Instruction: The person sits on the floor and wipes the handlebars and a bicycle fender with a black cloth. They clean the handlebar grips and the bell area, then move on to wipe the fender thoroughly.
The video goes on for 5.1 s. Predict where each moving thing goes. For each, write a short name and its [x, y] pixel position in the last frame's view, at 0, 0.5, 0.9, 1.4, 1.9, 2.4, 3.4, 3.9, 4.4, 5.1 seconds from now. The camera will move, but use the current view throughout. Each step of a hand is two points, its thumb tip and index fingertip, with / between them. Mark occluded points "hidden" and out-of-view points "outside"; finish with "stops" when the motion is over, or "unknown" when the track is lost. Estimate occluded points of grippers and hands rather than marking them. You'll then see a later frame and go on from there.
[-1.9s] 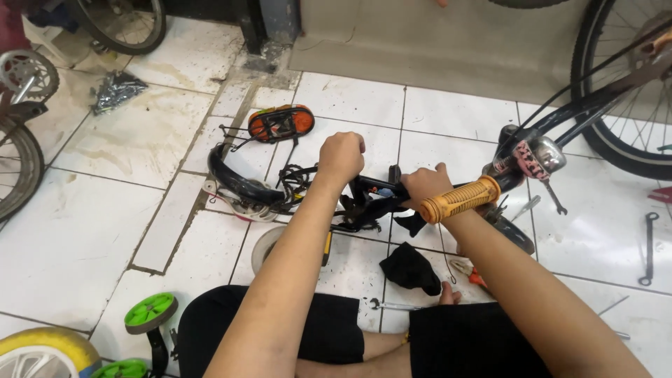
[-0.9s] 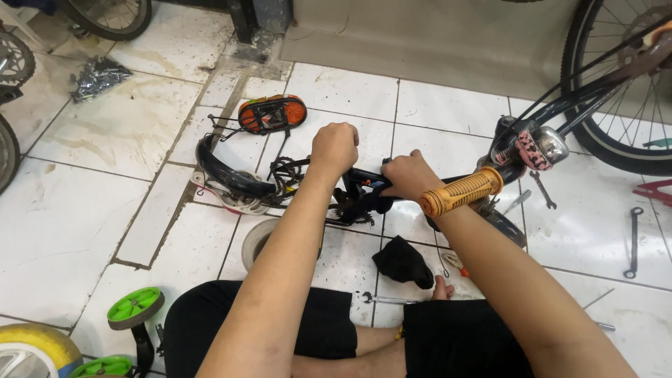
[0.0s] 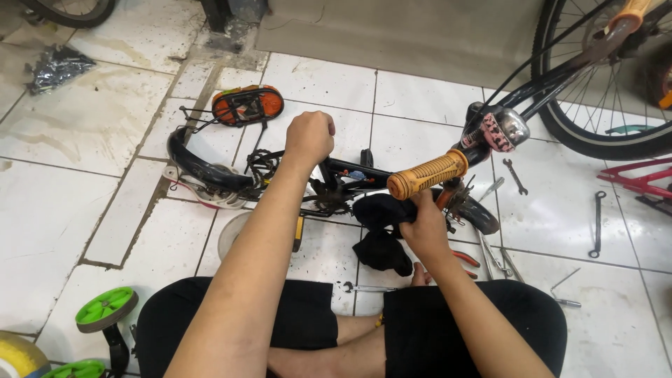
dark navy crumpled cloth: [381, 210] [376, 212] [402, 206] [409, 204] [386, 209] [376, 208] [395, 216] [409, 217] [393, 218] [406, 215]
right hand: [405, 219]/[411, 196] [402, 213]/[394, 198] [423, 210]/[419, 186] [437, 206]/[433, 177] [400, 219]/[395, 196] [395, 212]/[397, 214] [407, 202]/[411, 188] [420, 192]/[424, 179] [396, 206]/[400, 195] [400, 193]/[408, 177]

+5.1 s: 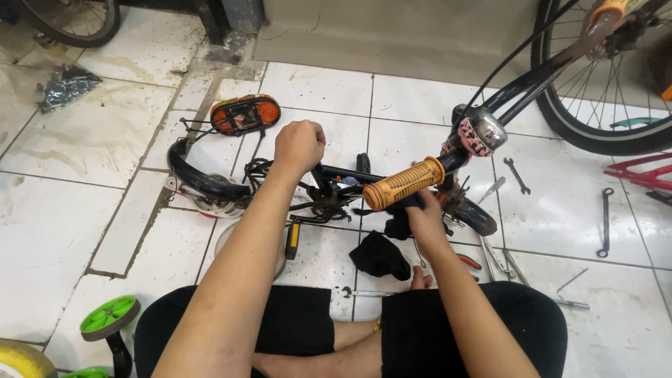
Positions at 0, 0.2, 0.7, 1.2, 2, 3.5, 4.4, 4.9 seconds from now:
dark navy crumpled cloth: [399, 220] [381, 218] [411, 220] [396, 218] [444, 196] [436, 198] [434, 197] [427, 203]
right hand: [392, 198]/[400, 183] [394, 204]/[402, 188] [414, 186]/[417, 173] [397, 206]/[402, 189] [458, 175]/[477, 158] [464, 191]/[467, 161] [454, 187]/[459, 162] [445, 217]/[459, 174]

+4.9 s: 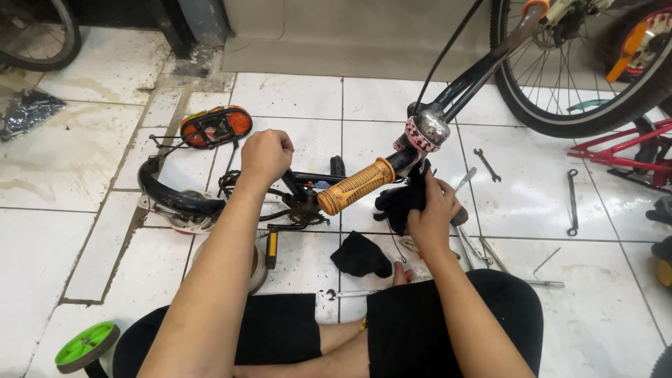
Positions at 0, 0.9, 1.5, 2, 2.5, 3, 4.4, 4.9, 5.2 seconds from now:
dark navy crumpled cloth: [401, 202] [325, 202] [309, 209] [314, 212] [335, 233] [349, 246] [277, 262] [300, 255] [305, 265]
left hand: [281, 153]/[289, 154] [283, 152]/[290, 155] [283, 152]/[290, 156] [283, 154]/[289, 157] [288, 160]/[291, 148] [286, 156]/[284, 139] [305, 269]/[296, 249] [303, 273]/[313, 257] [304, 282]/[317, 262]
right hand: [419, 213]/[428, 170] [344, 198]/[352, 191] [332, 209]/[331, 204] [337, 208]/[337, 203] [353, 229]/[354, 221] [365, 237]/[369, 228] [354, 267]/[362, 236] [355, 241]/[364, 242] [355, 236]/[370, 237]

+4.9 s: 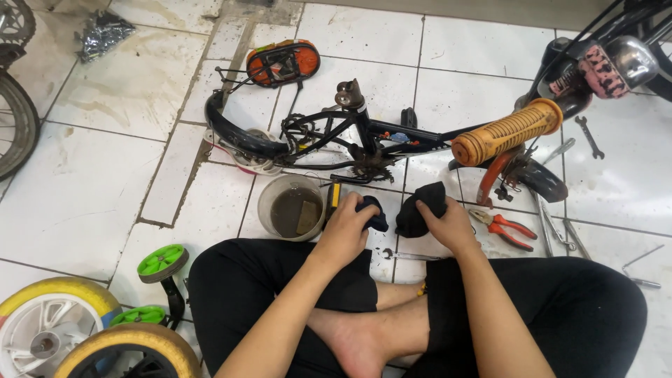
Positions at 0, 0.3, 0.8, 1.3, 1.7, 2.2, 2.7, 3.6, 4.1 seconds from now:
dark navy crumpled cloth: [372, 213] [371, 224] [350, 233] stops
black wiping cloth: [419, 211] [422, 220] [397, 207] [398, 231] [450, 201] [389, 126] [388, 155] [395, 142] [407, 124]
small black bicycle frame with orange grips: [408, 139] [408, 139] [408, 139] [408, 139] [408, 139] [425, 139] [419, 139] [415, 138] [410, 139]
left hand: [363, 230]/[376, 215] [361, 238]/[377, 220] [401, 228]/[389, 194] [389, 205]/[369, 216] [385, 109]/[371, 90] [378, 81]/[373, 90] [374, 83]/[374, 91] [369, 87]/[369, 91] [370, 90]/[370, 93]
right hand: [420, 204]/[428, 206] [422, 198]/[436, 202] [414, 210]/[403, 217] [413, 232]/[414, 242] [499, 176]/[500, 144] [389, 164]/[382, 133] [373, 137]/[381, 120] [401, 131]/[411, 128] [413, 148]/[398, 127]

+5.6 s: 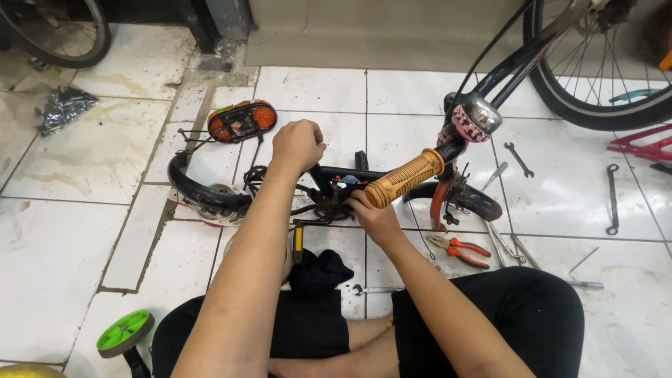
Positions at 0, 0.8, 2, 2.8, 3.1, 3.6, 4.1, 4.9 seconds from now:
black wiping cloth: [351, 197] [388, 200] [437, 188] [429, 190] [431, 187] [436, 181] [426, 192] [429, 189]
right hand: [357, 199]/[348, 200] [409, 186]/[407, 184] [453, 178]/[458, 155] [452, 177]/[457, 163] [449, 176]/[458, 152] [443, 184]/[452, 162] [451, 175]/[460, 153] [448, 169]/[461, 155]

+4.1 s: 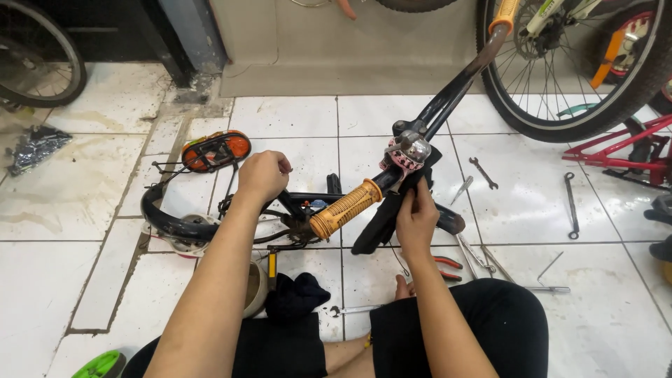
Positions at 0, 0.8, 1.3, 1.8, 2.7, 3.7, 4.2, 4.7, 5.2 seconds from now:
black wiping cloth: [390, 211] [392, 208] [390, 209] [392, 213] [386, 214] [386, 204] [342, 200] [367, 232] [434, 236]
small black bicycle frame with orange grips: [328, 201] [329, 200] [328, 200] [327, 200] [325, 201] [325, 203] [326, 203] [338, 202] [342, 204]
right hand: [411, 193]/[417, 172] [408, 187]/[419, 174] [407, 185]/[415, 174] [405, 198]/[417, 187] [416, 204]/[414, 189] [399, 184]/[400, 169] [369, 164]/[379, 134] [377, 199]/[409, 171] [446, 227]/[446, 211]

